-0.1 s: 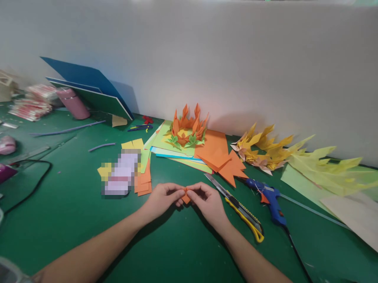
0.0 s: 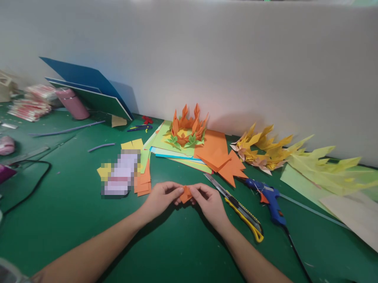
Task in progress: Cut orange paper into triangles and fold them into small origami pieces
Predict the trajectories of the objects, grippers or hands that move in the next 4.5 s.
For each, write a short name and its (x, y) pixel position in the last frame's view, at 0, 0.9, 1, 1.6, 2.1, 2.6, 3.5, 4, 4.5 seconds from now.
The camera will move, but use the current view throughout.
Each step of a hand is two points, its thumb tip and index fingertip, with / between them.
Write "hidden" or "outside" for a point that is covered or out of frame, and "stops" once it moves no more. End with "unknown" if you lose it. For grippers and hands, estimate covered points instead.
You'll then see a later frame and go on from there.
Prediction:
left hand: (186, 190)/(185, 193) (188, 192)/(180, 198) (187, 193)/(181, 197) (188, 195)/(183, 199) (187, 191)/(184, 200) (186, 193)/(186, 199) (189, 194)/(184, 200) stops

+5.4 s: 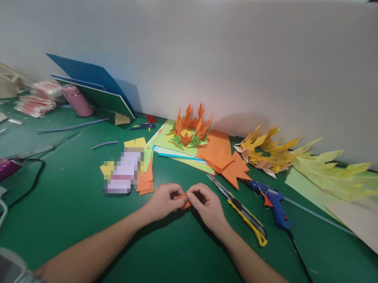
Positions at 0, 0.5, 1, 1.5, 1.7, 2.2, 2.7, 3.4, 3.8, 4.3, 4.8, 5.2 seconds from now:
left hand: (187, 199)/(182, 205) (189, 194)/(184, 198) (191, 195)/(185, 197) (187, 193)/(186, 194) (186, 193)/(183, 187) (188, 194)/(188, 197) (187, 194)/(183, 200) (188, 195)/(182, 199) (189, 197)/(186, 200) stops

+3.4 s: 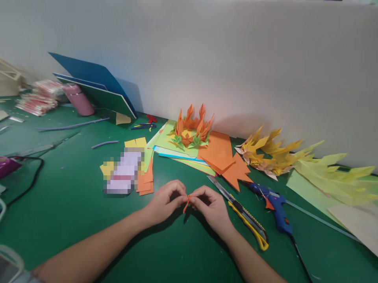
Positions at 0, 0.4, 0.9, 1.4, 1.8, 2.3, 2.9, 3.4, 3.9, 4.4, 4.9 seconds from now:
left hand: (188, 196)/(183, 200) (190, 198)/(186, 201) (188, 196)/(185, 202) (193, 200)/(187, 198) (192, 201)/(185, 199) (189, 197)/(186, 197) (187, 196)/(190, 197) (190, 200)/(186, 198) (186, 198)/(188, 200) (192, 199)/(188, 199) (191, 203)/(187, 202)

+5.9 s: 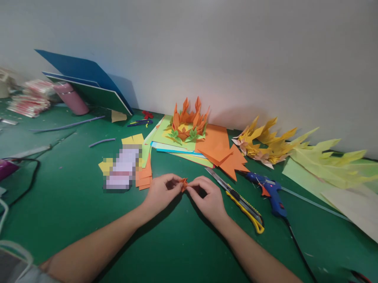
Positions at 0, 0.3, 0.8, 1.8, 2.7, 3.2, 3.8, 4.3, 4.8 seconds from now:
left hand: (183, 184)/(183, 185) (181, 184)/(183, 185) (183, 181)/(188, 179) (184, 184)/(191, 177) (186, 180)/(187, 175) (187, 182)/(188, 178) (187, 186)/(191, 182) (189, 186)/(194, 182) (190, 187)/(190, 186)
right hand: (188, 186)/(187, 191) (189, 187)/(186, 191) (190, 184)/(189, 186) (189, 183)/(191, 187) (190, 182)/(191, 184) (192, 185)/(188, 184) (190, 185)/(187, 187) (192, 184)/(192, 186) (189, 185)/(190, 188)

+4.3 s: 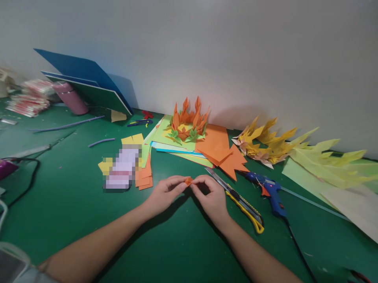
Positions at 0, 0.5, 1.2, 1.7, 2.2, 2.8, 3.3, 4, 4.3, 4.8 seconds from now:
small folded orange paper piece: (188, 181) (187, 185) (185, 185) (182, 184) (181, 185) (185, 182) (185, 181) (185, 183) (184, 188) (185, 184)
left hand: (188, 186)/(193, 182) (190, 187)/(190, 186) (188, 186)/(184, 182) (186, 182)/(178, 181) (185, 182)/(180, 181) (186, 187)/(187, 178) (184, 182)/(183, 176) (187, 185)/(187, 182) (187, 182)/(185, 187) (188, 187)/(183, 182)
right hand: (192, 184)/(192, 186) (189, 185)/(189, 188) (191, 187)/(187, 191) (190, 186)/(181, 184) (190, 188)/(182, 191) (193, 185)/(186, 186) (191, 185)/(187, 188) (190, 187)/(187, 191) (188, 189)/(185, 194) (189, 188)/(187, 192)

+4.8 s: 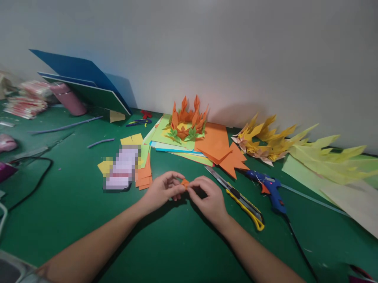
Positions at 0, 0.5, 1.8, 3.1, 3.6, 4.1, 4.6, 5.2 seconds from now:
small folded orange paper piece: (185, 184) (185, 185) (188, 186) (188, 184) (187, 184) (186, 189) (185, 198) (182, 199)
left hand: (189, 186)/(183, 181) (187, 190)/(185, 182) (189, 190)/(190, 182) (186, 190)/(190, 180) (187, 188)/(188, 181) (188, 190)/(187, 185) (187, 201)/(185, 195) (183, 202)/(184, 198)
right hand: (189, 187)/(188, 192) (191, 186)/(190, 192) (193, 186)/(193, 191) (192, 185)/(192, 190) (194, 186)/(192, 191) (191, 189)/(188, 195) (188, 199)/(186, 206) (183, 197)/(183, 202)

